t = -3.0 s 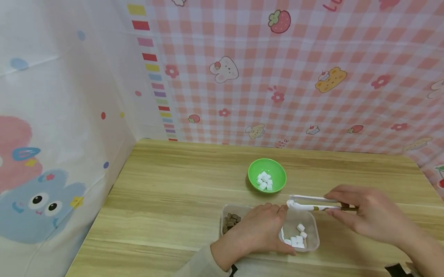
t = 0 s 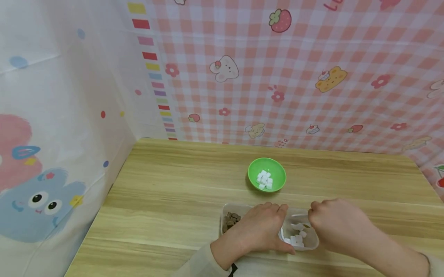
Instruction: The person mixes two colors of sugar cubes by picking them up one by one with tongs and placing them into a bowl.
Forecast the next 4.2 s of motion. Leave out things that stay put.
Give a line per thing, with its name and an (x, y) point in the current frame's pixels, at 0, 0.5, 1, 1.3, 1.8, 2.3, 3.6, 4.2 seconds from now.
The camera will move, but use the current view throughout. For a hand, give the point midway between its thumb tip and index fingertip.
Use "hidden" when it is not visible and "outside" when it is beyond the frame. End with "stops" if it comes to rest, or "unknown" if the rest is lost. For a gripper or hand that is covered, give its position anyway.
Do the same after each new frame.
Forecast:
white tongs: (305, 220) (296, 224) (303, 221) (315, 217) (324, 212) (312, 182) (327, 202) (312, 221)
white sugar cube: (300, 227) (298, 227) (296, 227) (295, 224) (297, 215) (282, 178) (273, 176) (273, 176)
right hand: (318, 223) (307, 228) (314, 221) (318, 219) (325, 212) (310, 185) (319, 202) (312, 221)

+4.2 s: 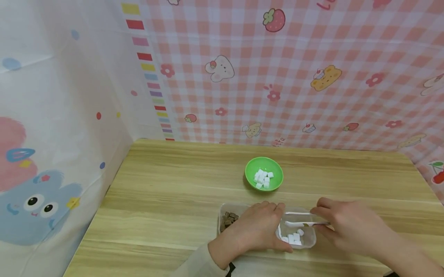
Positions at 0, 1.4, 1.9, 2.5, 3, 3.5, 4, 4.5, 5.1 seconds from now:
white tongs: (309, 219) (301, 225) (302, 225) (315, 213) (310, 188) (297, 177) (302, 175) (324, 195) (310, 219)
white sugar cube: hidden (284, 230) (284, 228) (288, 212) (280, 182) (270, 170) (265, 174) hidden hidden
right hand: (309, 219) (307, 227) (308, 225) (317, 213) (309, 190) (293, 177) (300, 178) (319, 198) (309, 220)

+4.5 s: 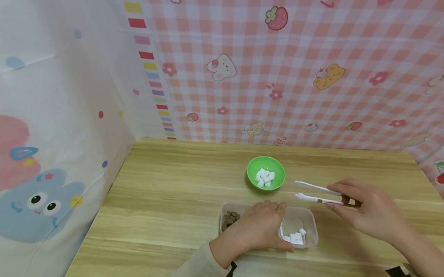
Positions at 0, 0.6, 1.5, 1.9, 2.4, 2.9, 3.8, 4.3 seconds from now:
white tongs: (326, 195) (312, 219) (301, 226) (305, 222) (314, 217) (316, 199) (299, 174) (312, 183)
white sugar cube: hidden hidden (281, 228) (284, 224) (289, 216) (286, 198) (273, 182) (273, 182)
right hand: (321, 197) (311, 219) (304, 226) (307, 222) (315, 217) (315, 200) (297, 176) (309, 185)

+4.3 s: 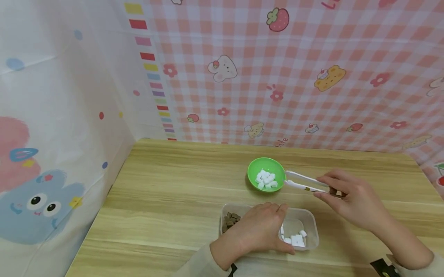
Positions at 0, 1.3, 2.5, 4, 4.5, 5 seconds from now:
white tongs: (313, 185) (307, 224) (302, 229) (297, 230) stops
right hand: (311, 187) (308, 224) (307, 227) (309, 228) (308, 228) (306, 231)

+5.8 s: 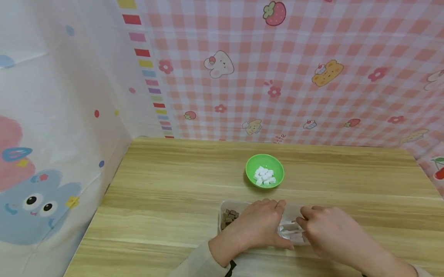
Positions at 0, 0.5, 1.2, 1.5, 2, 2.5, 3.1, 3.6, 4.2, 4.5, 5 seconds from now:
white tongs: (293, 227) (297, 223) (296, 222) (304, 219) (315, 208) (303, 175) (305, 173) (318, 189) (319, 195) (313, 196) (301, 197)
white sugar cube: hidden (288, 223) (287, 221) (288, 219) (289, 208) (275, 170) (270, 172) hidden hidden hidden hidden
left hand: (283, 223) (283, 221) (283, 222) (284, 221) (283, 223) (283, 223) (283, 223) (284, 221) (284, 219) (278, 219) (251, 217)
right hand: (304, 225) (314, 223) (312, 220) (311, 219) (315, 208) (299, 177) (301, 175) (313, 191) (314, 198) (307, 199) (296, 199)

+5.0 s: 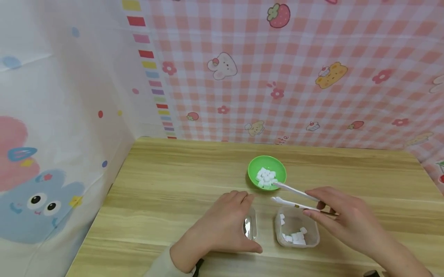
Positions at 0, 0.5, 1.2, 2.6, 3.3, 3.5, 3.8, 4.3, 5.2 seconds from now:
white tongs: (304, 200) (290, 200) (273, 202) (246, 219) (263, 211) (276, 194) (289, 178) (293, 174) (266, 209)
brown sugar cube: hidden hidden hidden (230, 220) (238, 210) (251, 189) (265, 170) (257, 168) (257, 168)
left hand: (253, 219) (238, 219) (230, 218) stops
right hand: (299, 202) (288, 202) (271, 201) (257, 216) (264, 207) (278, 194) (290, 180) (292, 177) (268, 207)

